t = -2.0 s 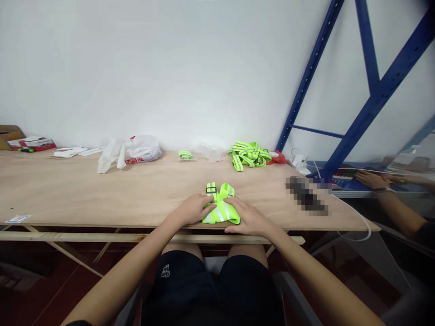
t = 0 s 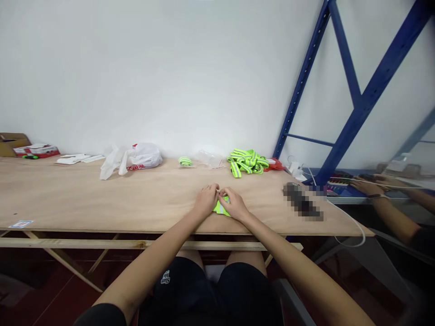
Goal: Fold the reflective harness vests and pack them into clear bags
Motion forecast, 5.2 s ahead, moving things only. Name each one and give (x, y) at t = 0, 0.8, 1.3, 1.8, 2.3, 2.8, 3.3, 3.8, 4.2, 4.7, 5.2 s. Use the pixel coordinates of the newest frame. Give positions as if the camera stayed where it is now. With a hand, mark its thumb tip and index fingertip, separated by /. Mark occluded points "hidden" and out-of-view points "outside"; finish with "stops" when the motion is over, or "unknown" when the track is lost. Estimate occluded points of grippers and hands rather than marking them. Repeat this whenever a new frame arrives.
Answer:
neon reflective harness vest: (221, 206) (217, 202) (214, 201) (213, 203) (218, 197) (238, 192) (238, 191) (244, 189) (245, 191) (243, 192) (242, 193)
clear zip bag: hidden hidden hidden hidden hidden (213, 160) (214, 143) (220, 167) (216, 189) (214, 188) (223, 190)
left hand: (217, 193)/(219, 191) (212, 191)/(211, 184) (213, 205)/(217, 196) (212, 200)/(214, 200) (211, 180)/(209, 173) (213, 164)/(216, 163) (214, 147)/(215, 142) (227, 173)/(222, 169) (226, 202)/(230, 176) (229, 199)/(231, 176) (233, 204)/(241, 180)
right hand: (220, 196)/(220, 197) (213, 209)/(211, 194) (213, 208)/(210, 197) (212, 210)/(211, 196) (218, 204)/(214, 190) (236, 196)/(234, 185) (236, 196)/(233, 185) (242, 194)/(242, 185) (242, 194)/(242, 185) (241, 197)/(240, 186) (239, 199)/(239, 185)

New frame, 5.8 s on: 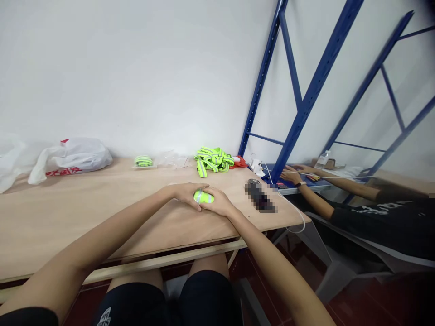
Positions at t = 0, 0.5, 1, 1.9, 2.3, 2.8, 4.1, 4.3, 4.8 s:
neon reflective harness vest: (203, 197) (201, 197) (211, 204) (196, 190) (193, 199) (194, 189) (181, 195) stops
clear zip bag: (189, 196) (185, 194) (188, 196) (186, 197) (186, 204) (188, 194) (179, 193) stops
left hand: (201, 211)/(210, 184) (192, 206)/(202, 190) (205, 206)/(210, 199) (195, 174)/(202, 181) (194, 176)/(201, 182) (193, 161)/(204, 168) (175, 168)/(178, 174) (170, 166)/(176, 175) (171, 170)/(172, 176)
right hand: (199, 205)/(199, 190) (202, 202)/(202, 193) (203, 201)/(205, 186) (200, 172)/(200, 171) (197, 179)/(193, 182) (197, 174)/(198, 166) (190, 171)/(193, 176) (190, 172)/(193, 175) (192, 174)/(196, 176)

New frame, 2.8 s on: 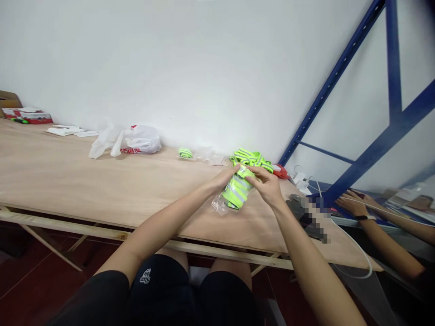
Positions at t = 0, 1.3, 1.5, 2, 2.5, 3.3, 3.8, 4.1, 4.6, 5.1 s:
neon reflective harness vest: (237, 190) (221, 192) (220, 191) (219, 192) stops
clear zip bag: (230, 194) (220, 190) (218, 189) (218, 190) stops
left hand: (242, 162)/(250, 171) (221, 165)/(221, 171) (217, 162)/(218, 172) (218, 166)/(216, 172) (218, 166)/(216, 173) (215, 167)/(212, 171) stops
right hand: (246, 176)/(246, 168) (235, 171)/(236, 176) (234, 172)/(235, 175) (237, 174)/(238, 177) (239, 173)/(239, 176) (236, 176)/(237, 179) stops

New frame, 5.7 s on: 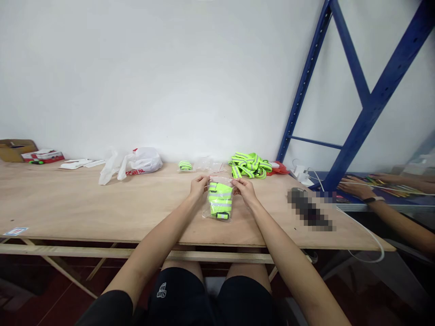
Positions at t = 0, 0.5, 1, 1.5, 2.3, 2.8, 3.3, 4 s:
neon reflective harness vest: (220, 200) (220, 201) (220, 201) (222, 203) (223, 209) stops
clear zip bag: (220, 199) (220, 200) (220, 200) (221, 202) (222, 209) stops
left hand: (212, 177)/(209, 180) (213, 176)/(209, 181) (214, 178)/(212, 181) (217, 180)/(213, 184) (224, 188)/(222, 189) (225, 187)/(223, 189) (224, 191)/(222, 193) (217, 188)/(217, 191)
right hand: (231, 181)/(233, 184) (231, 181)/(233, 184) (231, 181)/(232, 184) (231, 182)/(232, 186) (225, 188)/(227, 191) (225, 188)/(227, 191) stops

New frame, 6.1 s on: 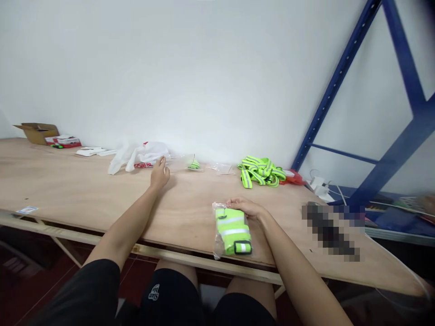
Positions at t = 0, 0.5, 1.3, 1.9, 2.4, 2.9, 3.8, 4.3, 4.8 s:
neon reflective harness vest: (232, 231) (204, 169) stops
clear zip bag: (230, 230) (204, 169) stops
clear zip bag: (178, 163) (165, 169) (185, 177) (158, 172) stops
neon reflective harness vest: (251, 173) (251, 173) (254, 174) (253, 173) (255, 176) (221, 198) (215, 192) (210, 197) (215, 199)
left hand: (167, 167)/(167, 155) (156, 174)/(156, 163) (189, 192)/(193, 185) (181, 187)/(182, 185) (186, 187)/(188, 179) (207, 197)/(210, 189) (200, 183)/(202, 186) (194, 178)/(195, 179) (221, 194)/(221, 189)
right hand: (226, 208)/(227, 210) (226, 194)/(226, 190) (242, 193)/(242, 188) (240, 190)/(245, 187) (230, 189)/(231, 195) (208, 186)/(207, 192) (241, 192)/(242, 188) (243, 191)/(237, 187) (243, 192)/(237, 186)

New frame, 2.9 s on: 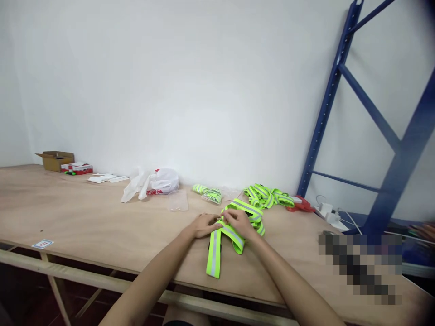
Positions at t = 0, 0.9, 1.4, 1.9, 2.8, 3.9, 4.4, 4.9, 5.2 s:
neon reflective harness vest: (235, 228) (227, 221) (222, 226) (227, 229) (229, 226) (217, 221) (230, 226) (216, 211) (224, 216)
left hand: (220, 226)/(221, 218) (213, 211)/(214, 214) (207, 207)/(207, 207) (235, 223)/(234, 217) (232, 203)/(227, 200) (202, 191)/(204, 198) unknown
right hand: (223, 215)/(221, 221) (253, 221)/(253, 216) (255, 220)/(249, 216) (256, 221)/(248, 215) (237, 215)/(233, 215) (249, 214)/(249, 218) (245, 231)/(243, 226) (282, 214)/(285, 218) (290, 218)/(293, 220)

